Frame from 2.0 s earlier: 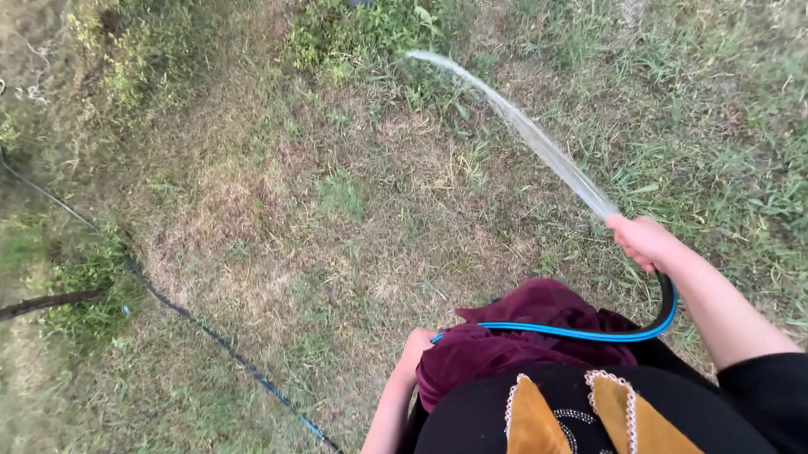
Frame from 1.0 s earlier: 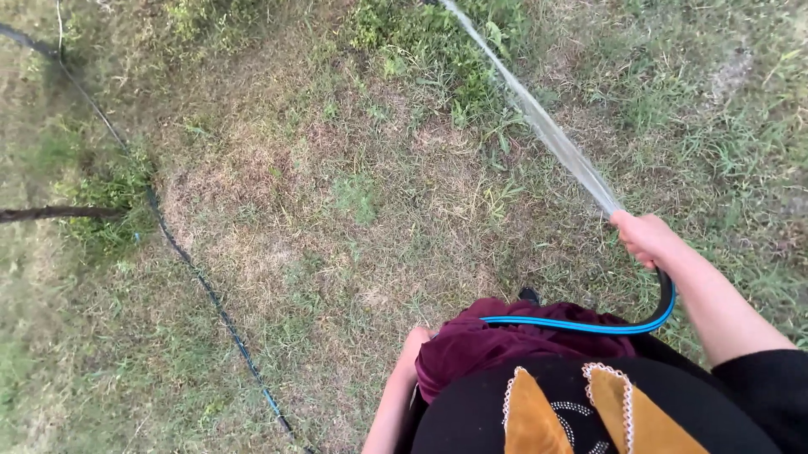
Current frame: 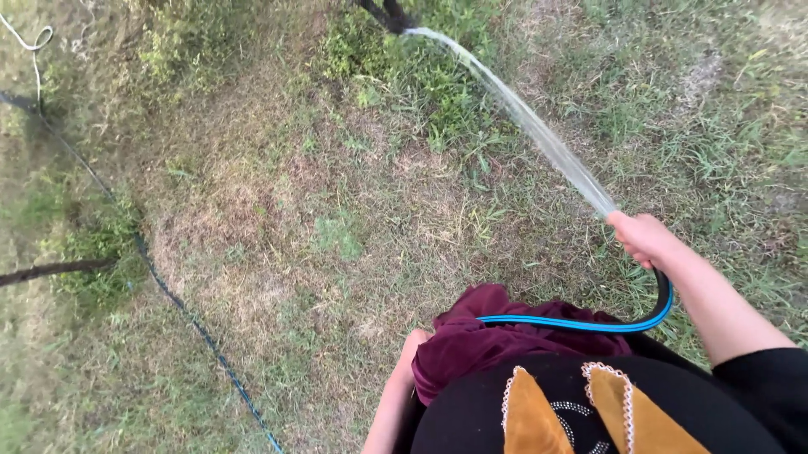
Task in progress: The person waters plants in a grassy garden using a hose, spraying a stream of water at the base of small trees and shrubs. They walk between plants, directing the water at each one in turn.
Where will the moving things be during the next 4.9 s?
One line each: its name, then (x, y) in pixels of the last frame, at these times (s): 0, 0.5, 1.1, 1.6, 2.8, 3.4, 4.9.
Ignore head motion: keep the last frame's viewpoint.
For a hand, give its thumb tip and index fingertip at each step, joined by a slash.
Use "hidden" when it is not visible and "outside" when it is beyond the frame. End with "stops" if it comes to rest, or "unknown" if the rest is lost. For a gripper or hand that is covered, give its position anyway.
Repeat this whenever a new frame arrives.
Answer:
blue and black garden hose: (581, 325) (560, 307) (559, 306) (560, 308) (579, 314) (587, 337) (737, 302)
left hand: (441, 345)/(433, 353) (427, 326)/(419, 334) (425, 320)/(419, 328) (427, 321)/(418, 330) (427, 289)/(423, 296) (433, 286)/(424, 287) (555, 238)/(548, 242)
right hand: (610, 222)/(628, 238) (587, 206)/(603, 223) (587, 220)/(606, 236) (602, 218)/(618, 235) (713, 296)/(702, 313) (729, 343)/(717, 362) outside

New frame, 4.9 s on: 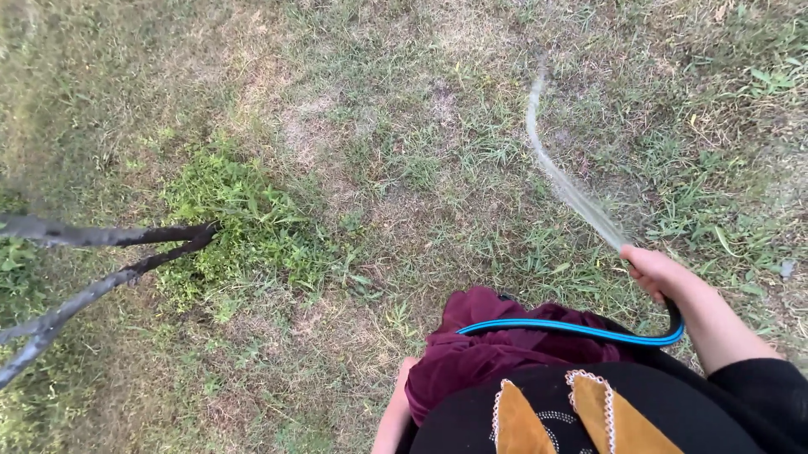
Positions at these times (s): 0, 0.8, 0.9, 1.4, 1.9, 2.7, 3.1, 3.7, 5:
blue and black garden hose: (574, 328) (545, 288) (537, 273) (493, 203) (472, 170) (481, 89) (485, 70) (462, 74) (426, 96)
left hand: (431, 368)/(429, 376) (404, 336)/(410, 342) (410, 325)/(412, 327) (372, 252)/(372, 256) (363, 228)/(363, 234) (389, 177)/(386, 187) (402, 163)/(398, 176) (393, 172)/(390, 186) (369, 198)/(367, 212)
right hand: (621, 255)/(638, 271) (603, 203)/(619, 217) (587, 197)/(597, 216) (540, 137)/(552, 151) (512, 103)/(524, 112) (508, 28)/(523, 31) (506, 8)/(522, 10) (465, 27)/(481, 22) (428, 37)/(443, 33)

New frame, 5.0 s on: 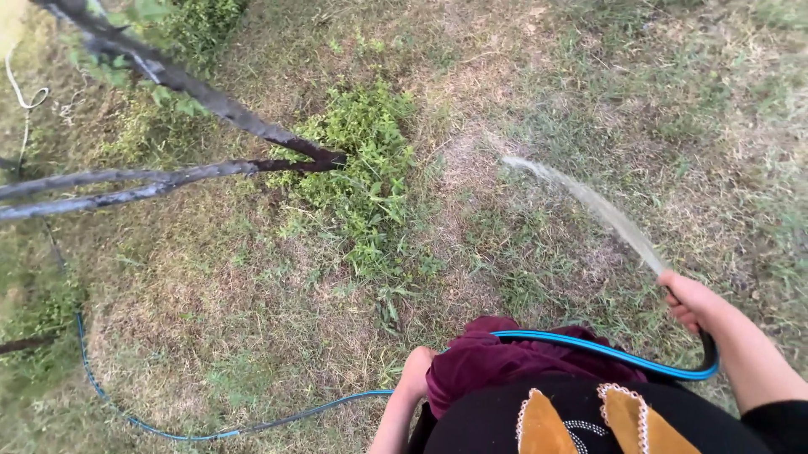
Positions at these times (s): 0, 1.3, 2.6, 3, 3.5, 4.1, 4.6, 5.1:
blue and black garden hose: (591, 346) (598, 367) (598, 363) (596, 360) (592, 358) (579, 353) (556, 361) (565, 373)
left hand: (447, 366)/(433, 373) (462, 384)/(445, 392) (461, 379)/(447, 389) (461, 380)/(447, 391) (460, 382)/(446, 393) (448, 382)/(436, 392) (440, 406)/(426, 414) outside
right hand: (658, 279)/(678, 299) (648, 292)/(673, 308) (649, 280)/(669, 295) (645, 277)/(666, 292) (647, 266)/(667, 283) (626, 272)/(650, 289) (591, 279)/(613, 293) (585, 262)/(605, 269)

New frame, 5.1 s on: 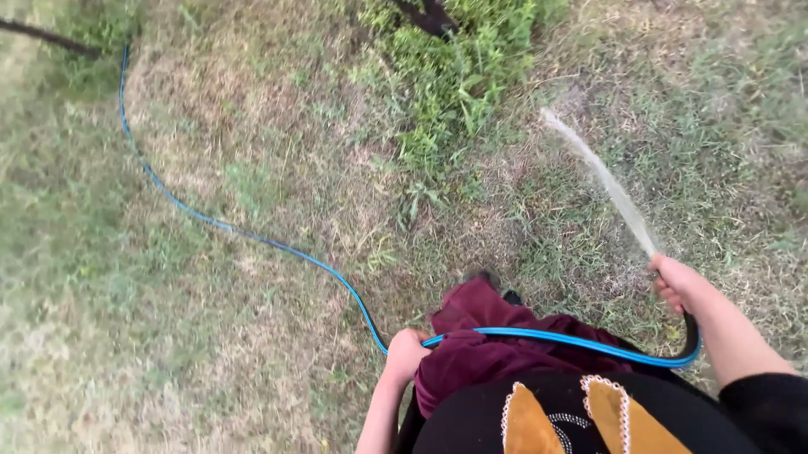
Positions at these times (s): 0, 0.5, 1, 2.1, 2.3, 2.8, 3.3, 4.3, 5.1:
blue and black garden hose: (568, 339) (529, 330) (423, 306) (258, 242) (230, 225) (193, 217) (139, 236) (107, 211) (56, 134)
left hand: (443, 350)/(428, 352) (411, 358)/(399, 364) (327, 377)/(320, 386) (210, 339)/(216, 354) (181, 322)/(190, 331) (153, 305)/(159, 313) (72, 308)/(73, 319) (53, 268)/(60, 277) outside
right hand: (650, 264)/(668, 280) (581, 251)/(600, 264) (448, 213)/(463, 222) (273, 163)/(285, 163) (251, 141)/(258, 140) (209, 137)/(215, 136) (180, 164)/(186, 168) (136, 145)/(143, 152) (109, 65)/(113, 70)

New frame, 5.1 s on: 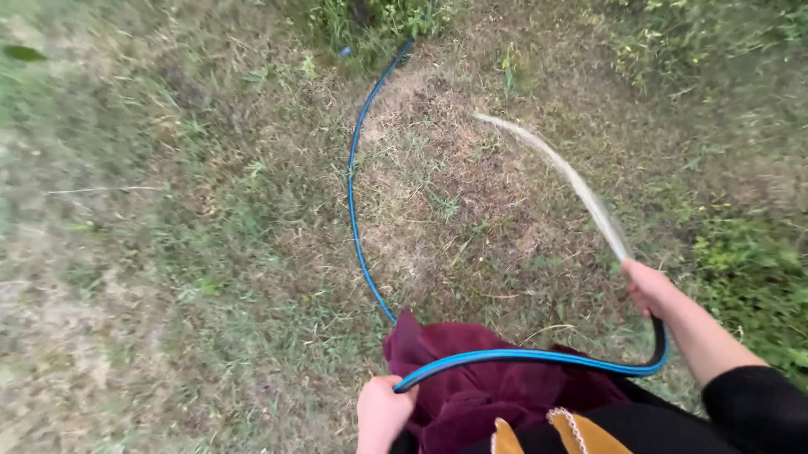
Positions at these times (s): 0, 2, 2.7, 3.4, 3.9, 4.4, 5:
blue and black garden hose: (543, 356) (494, 145) (510, 31) outside outside outside outside
left hand: (414, 385)/(407, 397) (376, 147)/(365, 150) outside outside outside outside outside
right hand: (623, 264)/(634, 285) (583, 100)/(584, 109) (572, 49)/(576, 56) outside/(598, 1) outside outside outside

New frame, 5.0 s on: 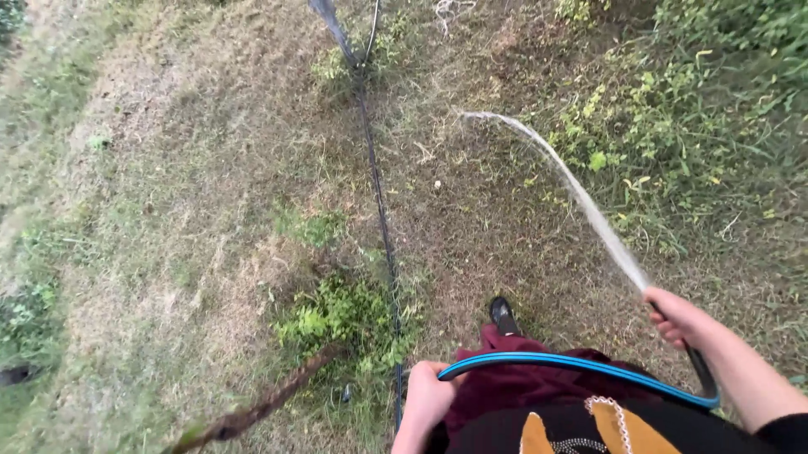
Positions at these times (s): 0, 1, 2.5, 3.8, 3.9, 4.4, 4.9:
blue and black garden hose: (587, 364) (584, 192) (557, 45) outside outside outside outside
left hand: (465, 370)/(459, 384) (486, 201)/(482, 213) (476, 48)/(466, 62) outside outside outside outside
right hand: (642, 295)/(661, 314) (622, 153)/(639, 162) (595, 21)/(604, 26) outside outside outside outside

